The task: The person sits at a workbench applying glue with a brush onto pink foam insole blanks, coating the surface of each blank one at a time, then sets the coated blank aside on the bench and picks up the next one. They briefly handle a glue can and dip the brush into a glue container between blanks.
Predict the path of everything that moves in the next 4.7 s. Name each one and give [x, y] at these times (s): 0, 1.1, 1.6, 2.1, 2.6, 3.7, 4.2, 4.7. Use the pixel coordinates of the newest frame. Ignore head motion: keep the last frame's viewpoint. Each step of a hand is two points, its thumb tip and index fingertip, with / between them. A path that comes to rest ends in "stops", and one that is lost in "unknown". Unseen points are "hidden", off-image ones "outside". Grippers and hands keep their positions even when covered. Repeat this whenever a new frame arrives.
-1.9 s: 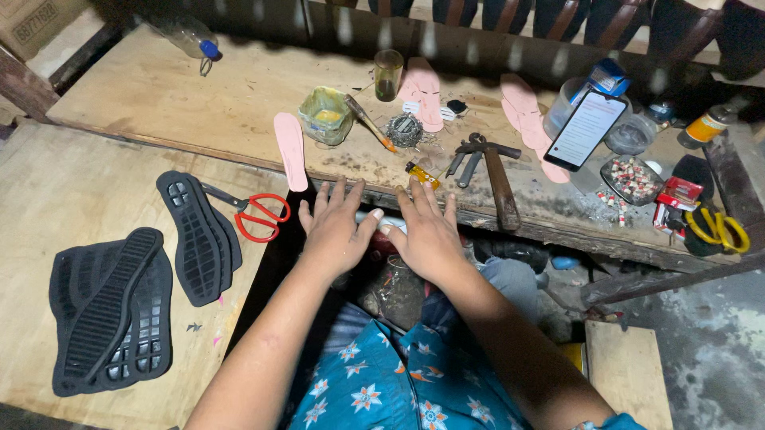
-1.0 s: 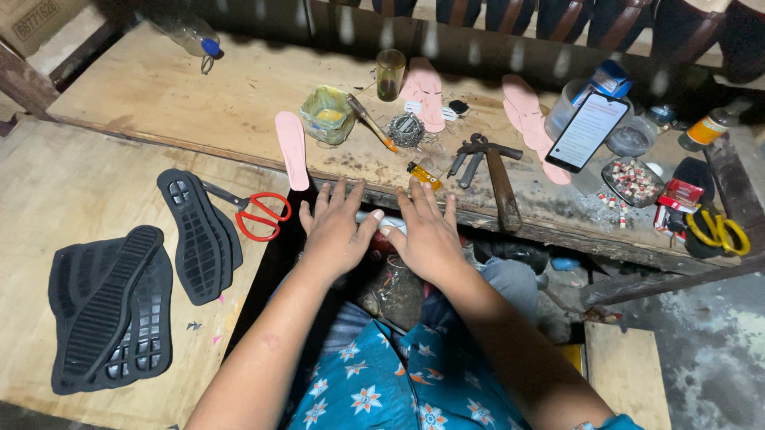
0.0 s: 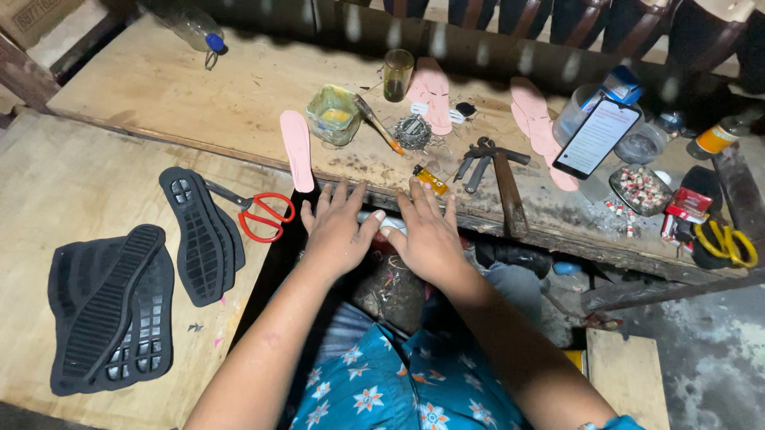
square plastic glue container: [333, 115] [352, 109] [380, 139] [385, 148] [383, 147] [378, 134] stops
glue brush with orange handle: [379, 125] [416, 114] [424, 136] [395, 160] [397, 160] [427, 136] [432, 144] [439, 167]
stack of pink insole blanks: [296, 150] [296, 150] [296, 150] [296, 150] [296, 150] [296, 150] [298, 145] [309, 183]
left hand: [381, 217]/[361, 181] [359, 152]/[326, 105] [388, 178]/[353, 126] [382, 194]/[368, 139] [382, 192]/[367, 135] [385, 178]/[348, 122] [323, 171]/[288, 160] [326, 202]/[333, 182]
right hand: [386, 231]/[402, 194] [422, 138]/[418, 123] [426, 146]/[432, 135] [395, 173]/[388, 161] [403, 174]/[397, 165] [447, 136]/[447, 131] [470, 139]/[451, 144] [453, 161]/[443, 162]

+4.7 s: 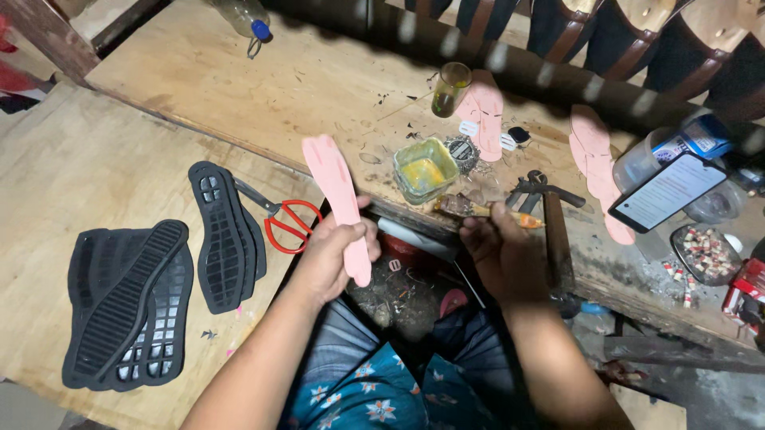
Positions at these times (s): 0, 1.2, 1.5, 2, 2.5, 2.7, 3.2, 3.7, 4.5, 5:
glue brush with orange handle: [486, 211] [464, 259] [495, 228] [486, 225] [432, 274] [415, 312] [415, 334] [418, 355] [425, 236] [438, 156]
stack of pink insole blanks: [342, 205] [386, 267] [389, 274] [395, 269] [376, 233] [363, 222] [352, 210] [343, 207] [368, 246] [350, 248]
left hand: [357, 231]/[366, 206] [388, 299]/[401, 250] [391, 307]/[409, 238] [401, 299]/[414, 229] [368, 238]/[386, 204] [362, 223]/[369, 184] [350, 211]/[355, 172] [344, 215]/[344, 167] [370, 261]/[378, 224] [351, 248]/[356, 216]
right hand: [501, 203]/[488, 201] [439, 268]/[438, 260] [469, 235]/[473, 220] [462, 236]/[463, 221] [414, 294]/[405, 286] [401, 337]/[386, 333] [393, 351]/[390, 342] [399, 368]/[389, 347] [409, 242]/[404, 232] [430, 168]/[439, 156]

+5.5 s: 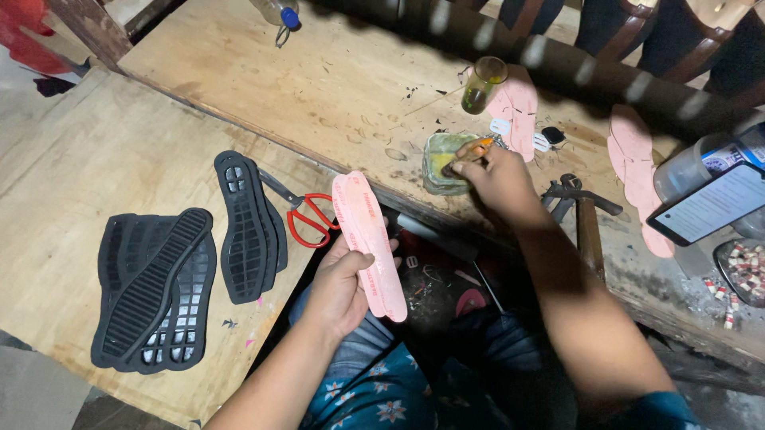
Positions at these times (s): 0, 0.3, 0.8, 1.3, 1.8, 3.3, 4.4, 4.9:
square plastic glue container: [448, 162] [448, 162] [448, 162] [448, 162] [448, 162] [451, 160] [455, 176] [457, 175]
glue brush with orange handle: [467, 155] [500, 150] [462, 278] [436, 307] [477, 283] [470, 224] [457, 184] [487, 164]
stack of pink insole blanks: [369, 244] [371, 234] [369, 213] [362, 200] [359, 154] [399, 139] [411, 157] [407, 158]
left hand: [372, 260]/[377, 220] [375, 252]/[378, 218] [381, 239]/[377, 202] [378, 222]/[375, 189] [369, 162]/[367, 139] [429, 164]/[419, 157] [429, 190]/[431, 163] [428, 185]/[426, 165]
right hand: [460, 166]/[464, 158] [481, 158]/[485, 149] [445, 287]/[442, 278] [424, 316]/[422, 306] [461, 303]/[462, 304] [450, 223]/[440, 235] [455, 190]/[449, 178] [485, 168]/[485, 160]

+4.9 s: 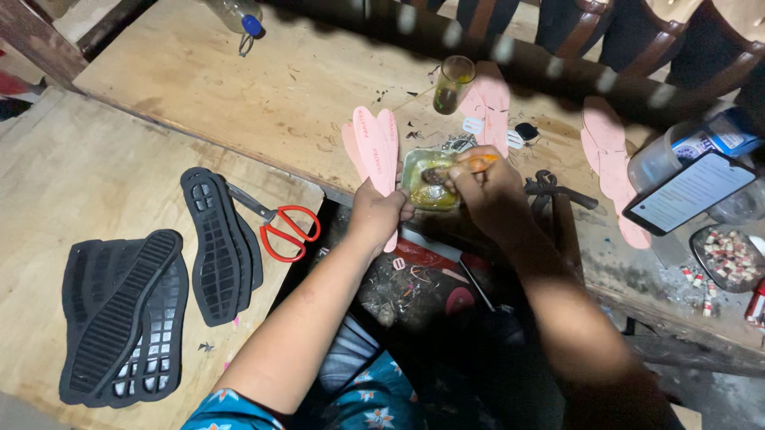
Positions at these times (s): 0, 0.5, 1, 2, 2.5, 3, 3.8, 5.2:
glue brush with orange handle: [460, 167] [494, 204] [447, 292] [455, 276] [421, 338] [499, 257] [444, 174] [458, 379]
stack of pink insole blanks: [380, 165] [383, 203] [386, 273] [383, 290] [360, 265] [344, 248] [351, 267] [354, 225]
left hand: [403, 191]/[401, 171] [389, 213]/[398, 195] [386, 301]/[399, 244] [379, 306]/[396, 256] [361, 264]/[367, 218] [339, 253]/[350, 204] [346, 267]/[355, 223] [346, 239]/[361, 180]
right hand: [458, 172]/[458, 164] [504, 197]/[483, 192] [423, 288]/[417, 265] [429, 286]/[426, 277] [403, 352]/[396, 335] [468, 257]/[462, 252] [439, 191]/[439, 185] [423, 378]/[422, 370]

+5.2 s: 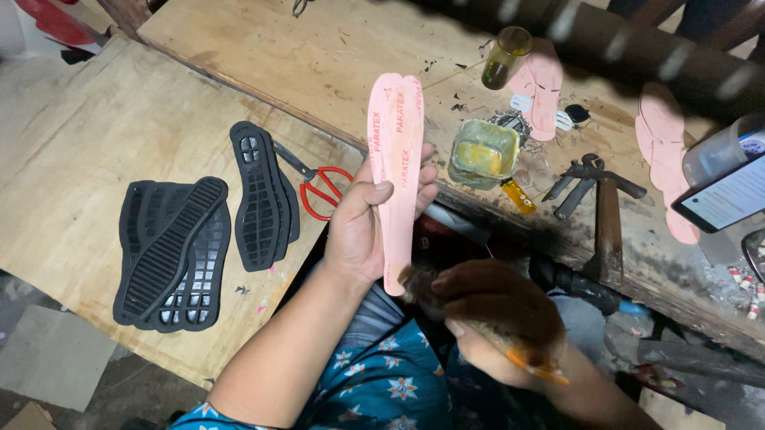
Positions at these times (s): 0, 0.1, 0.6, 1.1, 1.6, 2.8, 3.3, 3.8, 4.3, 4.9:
glue brush with orange handle: [484, 328] [469, 324] [477, 237] [475, 238] [443, 271] [453, 284] [421, 275] [451, 251] [484, 247] [531, 143]
stack of pink insole blanks: [397, 177] [403, 183] [410, 221] [403, 224] [398, 231] [363, 188] [356, 193] [355, 193] [365, 204] [362, 214]
left hand: [389, 187]/[407, 135] [393, 195]/[416, 143] [407, 229]/[426, 205] [398, 233]/[416, 204] [389, 229]/[415, 197] [360, 191]/[357, 149] [355, 184]/[341, 146] [358, 196]/[342, 151] [366, 208]/[358, 165] [364, 216]/[364, 181]
right hand: [448, 326]/[451, 314] [445, 328]/[443, 310] [459, 240]/[463, 226] [460, 249]/[462, 228] [424, 268]/[418, 254] [442, 298]/[440, 296] [405, 289]/[418, 263] [436, 258]/[425, 256] [460, 246]/[458, 239] [519, 153]/[522, 142]

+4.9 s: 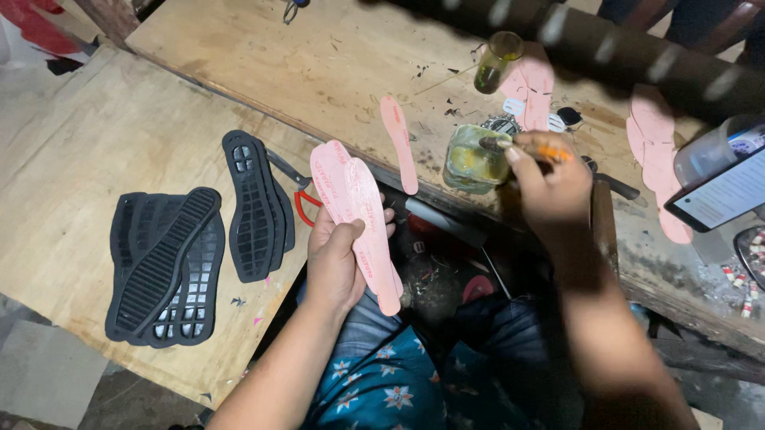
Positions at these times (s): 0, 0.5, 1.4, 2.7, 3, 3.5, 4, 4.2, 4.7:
square plastic glue container: [476, 159] [476, 159] [476, 159] [476, 159] [476, 159] [476, 159] [476, 159] [477, 154] [487, 176]
glue brush with orange handle: [526, 148] [486, 148] [478, 219] [525, 295] [515, 297] [514, 295] [525, 288] [544, 262] [506, 200]
stack of pink insole blanks: [359, 223] [364, 228] [389, 226] [340, 126] [343, 123] [342, 123] [381, 126] [429, 154] [447, 159]
left hand: [361, 225]/[359, 190] [366, 230]/[368, 197] [394, 227]/[400, 201] [359, 113]/[339, 107] [364, 114]/[348, 106] [362, 120]/[346, 108] [405, 116]/[391, 106] [457, 149]/[445, 130] [448, 181]/[450, 156]
right hand: [514, 158]/[517, 148] [479, 155]/[485, 147] [465, 231]/[464, 218] [522, 291]/[512, 291] [514, 293]/[505, 289] [512, 292]/[503, 287] [527, 282]/[518, 276] [543, 267]/[533, 259] [501, 214]/[500, 197]

